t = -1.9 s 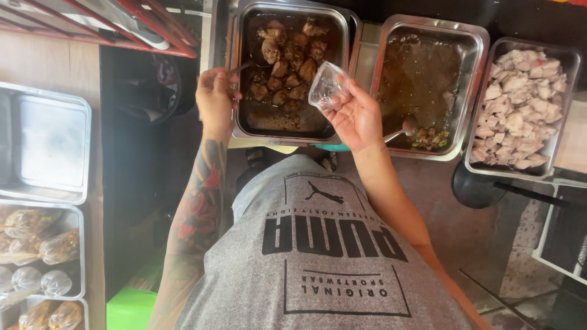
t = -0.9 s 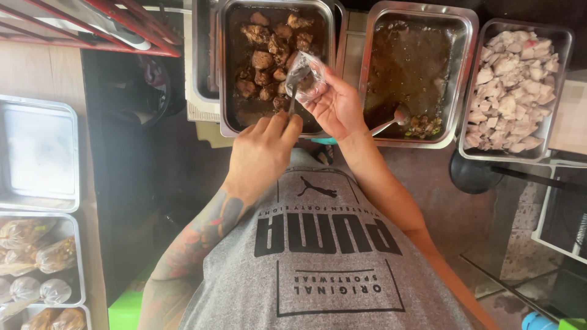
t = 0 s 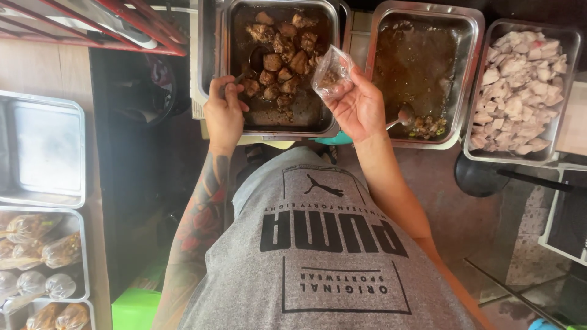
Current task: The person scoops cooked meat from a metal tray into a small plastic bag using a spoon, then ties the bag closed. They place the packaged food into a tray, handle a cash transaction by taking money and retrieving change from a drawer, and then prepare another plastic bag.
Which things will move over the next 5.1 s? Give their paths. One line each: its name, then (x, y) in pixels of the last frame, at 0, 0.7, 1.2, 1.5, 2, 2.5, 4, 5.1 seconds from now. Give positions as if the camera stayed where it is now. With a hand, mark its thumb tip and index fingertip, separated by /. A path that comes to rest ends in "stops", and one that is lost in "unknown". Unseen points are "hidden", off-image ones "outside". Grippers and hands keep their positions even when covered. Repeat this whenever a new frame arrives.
small clear plastic bag: (332, 75) (326, 75) (327, 76) (327, 75) (324, 74) (315, 72) (300, 78) (333, 76)
metal serving spoon: (244, 74) (237, 60) (243, 62) (248, 57) (250, 66) (242, 65) (286, 94) (245, 76)
left hand: (229, 85)/(234, 82) (230, 61)/(230, 54) (232, 66)/(236, 62) (230, 69)/(235, 65) (231, 67)/(236, 64) (218, 79)/(223, 76) (276, 121)/(284, 121) (229, 84)/(230, 85)
right hand: (353, 70)/(343, 56) (349, 73)/(338, 56) (348, 73)/(338, 57) (349, 71)/(341, 56) (345, 70)/(335, 54) (335, 69)/(325, 53) (315, 73)/(305, 56) (354, 63)/(351, 62)

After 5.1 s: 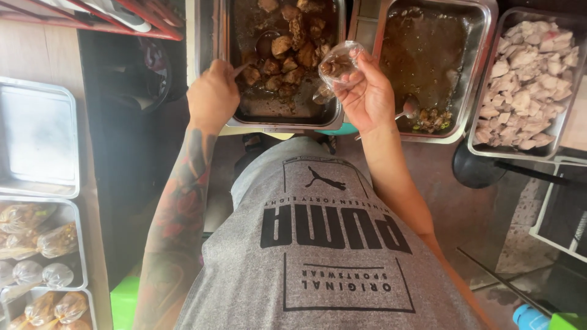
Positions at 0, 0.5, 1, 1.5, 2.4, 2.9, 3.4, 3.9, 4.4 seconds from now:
small clear plastic bag: (338, 69) (328, 69) (311, 70) (307, 72) (353, 62) (374, 63) (382, 67) (390, 71) (386, 71)
metal serving spoon: (245, 66) (246, 65) (236, 62) (289, 86) (236, 66) (241, 42) (244, 34) (237, 29) (250, 51)
left hand: (227, 75)/(228, 75) (229, 73)/(236, 70) (206, 80)/(215, 72) (267, 109)/(270, 100) (214, 91)/(218, 77) (223, 63)/(229, 49) (223, 49)/(230, 34) (218, 64)/(220, 46) (240, 67)/(239, 61)
right hand: (360, 56)/(357, 55) (350, 58)/(340, 50) (331, 59)/(321, 47) (328, 66)/(317, 45) (381, 57)/(374, 33) (407, 60)/(401, 38) (413, 65)/(408, 43) (425, 66)/(421, 43) (422, 68)/(418, 46)

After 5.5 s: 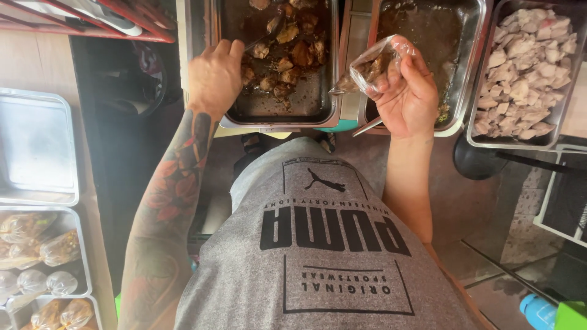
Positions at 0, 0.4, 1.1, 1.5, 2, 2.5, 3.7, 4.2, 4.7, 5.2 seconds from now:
small clear plastic bag: (374, 69) (368, 69) (355, 71) stops
metal serving spoon: (256, 42) (257, 39) (259, 38) (257, 34) (256, 30) (265, 38) (250, 29) (262, 37) (257, 41) (246, 28)
left hand: (227, 61)/(234, 55) (247, 73)/(244, 46) (238, 60)/(244, 50) (234, 64)/(252, 56) (249, 79)/(246, 36) (246, 64)/(258, 38) (233, 37)/(234, 31) (233, 55)/(240, 47) (232, 64)/(224, 65) (214, 27)/(209, 46)
right hand: (404, 61)/(396, 41) (399, 61)/(390, 42) (384, 64)/(374, 44) stops

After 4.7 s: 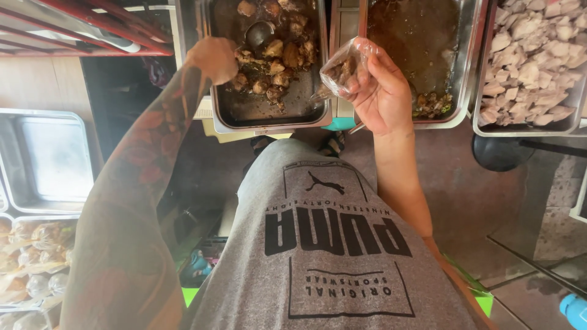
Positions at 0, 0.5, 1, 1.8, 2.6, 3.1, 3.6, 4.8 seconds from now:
small clear plastic bag: (344, 72) (342, 68) (339, 68) (332, 62) (289, 48) (289, 50) (312, 46) (299, 47)
metal serving spoon: (246, 46) (233, 34) (229, 30) (248, 49) (246, 43) (269, 60) (220, 35) (256, 32)
left hand: (223, 70)/(216, 72) (202, 37)/(200, 55) (213, 47)/(211, 48) (243, 55)/(233, 61) (225, 67)/(224, 70) (241, 86)/(252, 101) (209, 56)/(203, 53) (232, 46)/(230, 59)
right hand: (370, 60)/(359, 42) (369, 58)/(358, 38) (365, 58)/(354, 38) (357, 50)/(344, 31) (308, 41)/(300, 19) (307, 41)/(302, 19) (332, 40)/(323, 14) (322, 39)/(315, 16)

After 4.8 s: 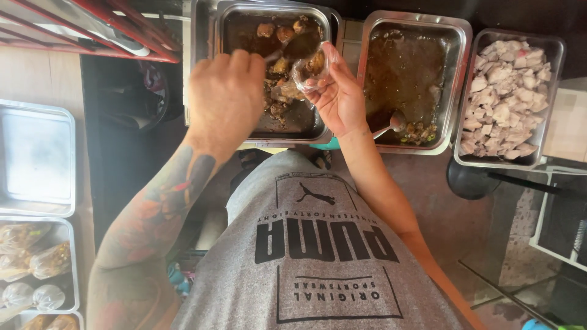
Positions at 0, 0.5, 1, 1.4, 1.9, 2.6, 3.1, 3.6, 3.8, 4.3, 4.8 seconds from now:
small clear plastic bag: (310, 71) (320, 71) (316, 69) (313, 68) (324, 69) (312, 73) (368, 57) (368, 59) (348, 64) (311, 66) (310, 65)
metal serving spoon: (278, 53) (247, 62) (258, 53) (266, 46) (248, 61) (283, 59) (234, 50) (239, 57) (253, 62) (250, 50) (257, 41)
left hand: (255, 63)/(250, 74) (235, 76)/(228, 82) (228, 64)/(233, 69) (232, 68)/(242, 72) (233, 77)/(230, 79) (245, 75)/(252, 77) (217, 64)/(214, 60) (229, 65)/(218, 69) (237, 78)/(238, 72) (221, 61)/(229, 64) (225, 64)/(233, 61)
right hand: (333, 66)/(327, 45) (341, 67)/(336, 46) (335, 66)/(331, 45) (333, 65)/(328, 43) (345, 66)/(339, 45) (334, 63)/(329, 42) (398, 50)/(395, 21) (400, 54)/(395, 27) (374, 57)/(368, 33) (331, 62)/(325, 39) (330, 60)/(324, 38)

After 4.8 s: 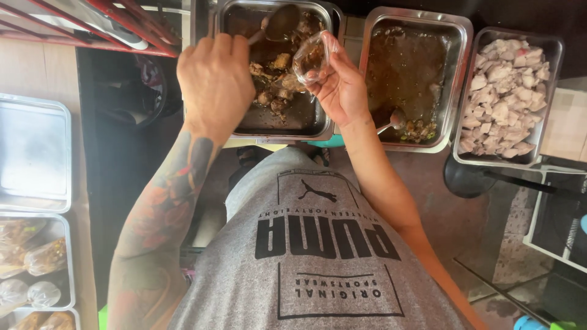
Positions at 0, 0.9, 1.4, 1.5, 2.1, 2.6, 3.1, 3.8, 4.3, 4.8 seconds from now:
small clear plastic bag: (312, 61) (312, 63) (311, 59) (310, 64) (315, 61) (315, 61) (315, 63) (322, 81) (397, 166) (375, 325)
metal serving spoon: (260, 36) (249, 56) (261, 40) (275, 49) (239, 47) (259, 46) (248, 78) (241, 99) (241, 99) hidden
left hand: (227, 59)/(235, 55) (231, 68)/(231, 68) (228, 51)/(238, 50) (235, 61)/(244, 70) (226, 66)/(223, 65) (228, 57)/(237, 58) (226, 103)/(230, 88) (299, 91)/(304, 93) (384, 155)/(388, 154) (373, 315)/(372, 313)
right hand: (332, 56)/(326, 35) (333, 57)/(327, 37) (331, 56)/(325, 36) (331, 55)/(324, 35) (336, 58)/(330, 37) (334, 58)/(328, 39) (336, 60)/(329, 40) (346, 77)/(337, 57) (409, 185)/(420, 171) outside

